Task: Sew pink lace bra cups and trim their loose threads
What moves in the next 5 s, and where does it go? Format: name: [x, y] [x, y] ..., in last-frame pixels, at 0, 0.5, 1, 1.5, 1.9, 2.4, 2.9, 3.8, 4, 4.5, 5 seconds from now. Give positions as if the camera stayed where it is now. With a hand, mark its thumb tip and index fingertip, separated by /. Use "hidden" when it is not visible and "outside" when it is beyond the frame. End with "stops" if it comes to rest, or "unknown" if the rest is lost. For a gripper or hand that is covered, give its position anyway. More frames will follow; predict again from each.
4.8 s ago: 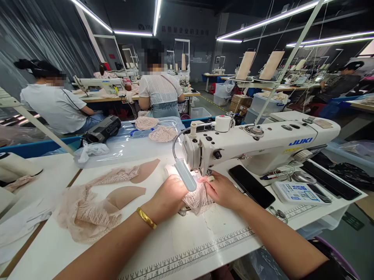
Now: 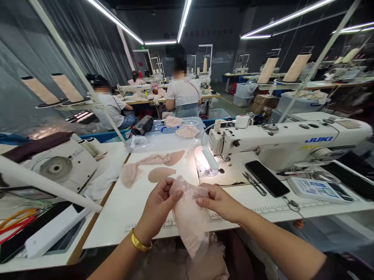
pink lace bra cup: [191, 214] [187, 204] [194, 191] [198, 191] [203, 195] [199, 175] [196, 170] [196, 169] [197, 168] [207, 171] [206, 168]
left hand: [181, 189]/[179, 186] [184, 187]/[180, 184] [181, 161]/[179, 159] [179, 152]/[181, 157] [200, 179]/[199, 183] [187, 171]/[184, 175] [201, 177]/[200, 185] [210, 177]/[211, 177] [210, 175]/[210, 173] [208, 170]/[208, 172] [203, 167]/[204, 170]
right hand: [197, 200]/[197, 197] [199, 192]/[202, 196] [202, 177]/[205, 181] [209, 173]/[207, 177] [209, 182]/[209, 176] [211, 176]/[206, 169] [217, 175]/[213, 180] [221, 176]/[214, 177] [221, 176]/[215, 177] [222, 174]/[219, 177] [222, 174]/[218, 177]

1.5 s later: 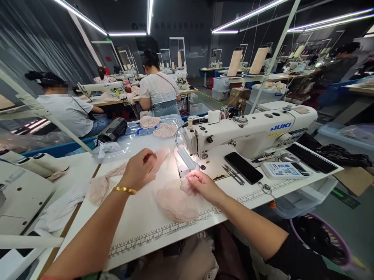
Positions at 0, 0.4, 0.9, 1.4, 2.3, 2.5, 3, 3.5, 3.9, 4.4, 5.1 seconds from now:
pink lace bra cup: [177, 199] [182, 203] [173, 183] [176, 174] [176, 173] [176, 172] [187, 173] [186, 170] [183, 174] [170, 202] [181, 195]
left hand: [155, 159]/[157, 163] [178, 185]/[179, 189] [162, 180]/[160, 185] [182, 181]/[182, 189] [192, 179]/[193, 178] [191, 177]/[192, 175] [188, 172]/[189, 174] [183, 169]/[185, 172] [178, 176]/[186, 177] [173, 194]/[172, 184] [171, 184]/[174, 178]
right hand: [188, 176]/[188, 180] [188, 187]/[188, 179] [188, 181]/[180, 175] [198, 176]/[195, 181] [202, 175]/[196, 178] [203, 175]/[197, 178] [204, 173]/[200, 177] [204, 173]/[200, 177] [192, 176]/[191, 174] [181, 210]/[176, 198] [188, 197]/[192, 175]

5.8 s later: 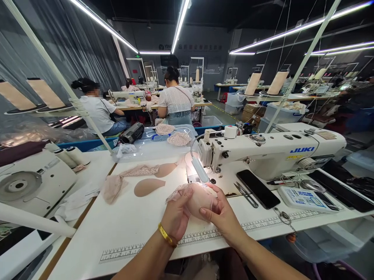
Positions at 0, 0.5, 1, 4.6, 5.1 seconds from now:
pink lace bra cup: [199, 201] [211, 227] [213, 208] [207, 186] [204, 187]
left hand: [193, 187]/[194, 183] [200, 227]/[204, 226] [199, 209]/[207, 214] [194, 193]/[202, 194] [189, 187]/[198, 189]
right hand: [203, 209]/[207, 184] [208, 192]/[207, 198] [214, 185]/[208, 191] [217, 186]/[216, 192] [212, 184]/[209, 187]

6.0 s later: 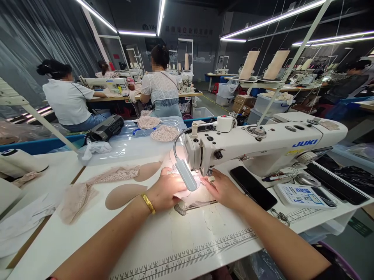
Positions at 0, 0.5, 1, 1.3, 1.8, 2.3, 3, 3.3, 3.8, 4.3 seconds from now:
pink lace bra cup: [169, 159] [169, 159] [169, 159] [169, 159] [169, 159] [168, 159] [151, 160] [168, 191] [171, 187] [164, 185]
pink lace bra cup: [192, 188] [191, 188] [195, 192] [192, 187] [191, 187] [187, 185] [185, 180] [182, 174] hidden hidden
left hand: [175, 194]/[181, 196] [174, 195]/[182, 197] [180, 195]/[183, 197] [188, 207]/[187, 208] [188, 197]/[187, 199] [173, 153]/[176, 154] [140, 154]/[141, 152] [172, 202]/[181, 207] [188, 188]/[190, 190] [187, 188]/[189, 190]
right hand: [205, 181]/[200, 181] [205, 182]/[202, 184] [205, 184]/[201, 185] [203, 198]/[198, 204] [203, 194]/[201, 200] [202, 190]/[204, 194] [202, 189]/[201, 192] stops

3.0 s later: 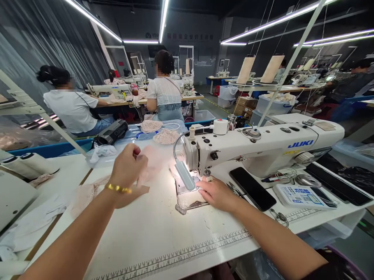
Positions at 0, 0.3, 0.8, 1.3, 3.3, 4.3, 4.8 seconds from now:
pink lace bra cup: [153, 161] [168, 190] [171, 186] [166, 184] hidden hidden hidden
pink lace and mesh piece: [122, 176] [122, 176] [122, 176] [122, 176] [79, 203] [140, 231] [163, 229]
pink lace and mesh piece: [83, 198] [83, 198] [83, 198] [83, 198] [35, 248] outside outside
left hand: [143, 156]/[145, 154] [173, 201]/[181, 206] [189, 188]/[191, 190] [187, 189]/[189, 190] [20, 190]/[50, 173] [146, 235]/[155, 181] [165, 255]/[174, 193]

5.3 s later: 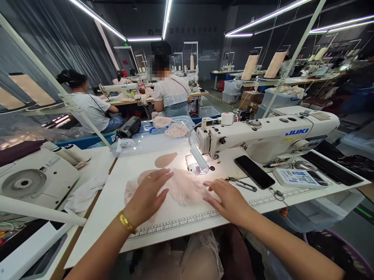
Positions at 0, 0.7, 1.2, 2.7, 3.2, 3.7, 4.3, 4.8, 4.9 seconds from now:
pink lace and mesh piece: [186, 189] [192, 206] [190, 223] [186, 210] [184, 185] [178, 194] [177, 220] [178, 213] [175, 209]
beige teardrop pad: [146, 176] [146, 176] [150, 182] [191, 186] [187, 180] [186, 188] [182, 217] [179, 213] [177, 209]
left hand: [166, 187]/[172, 177] [195, 214]/[196, 214] [167, 179]/[168, 177] [188, 187]/[181, 187] [181, 187]/[183, 189] [177, 178]/[175, 182] [185, 208]/[196, 194] [168, 218]/[172, 199] [168, 207]/[171, 192]
right hand: [207, 194]/[206, 185] [200, 196]/[192, 192] [195, 176]/[199, 186] [205, 184]/[203, 186] [201, 184]/[198, 189] [205, 189]/[199, 192] [204, 218]/[194, 233] [204, 205]/[192, 209] [202, 201]/[191, 204]

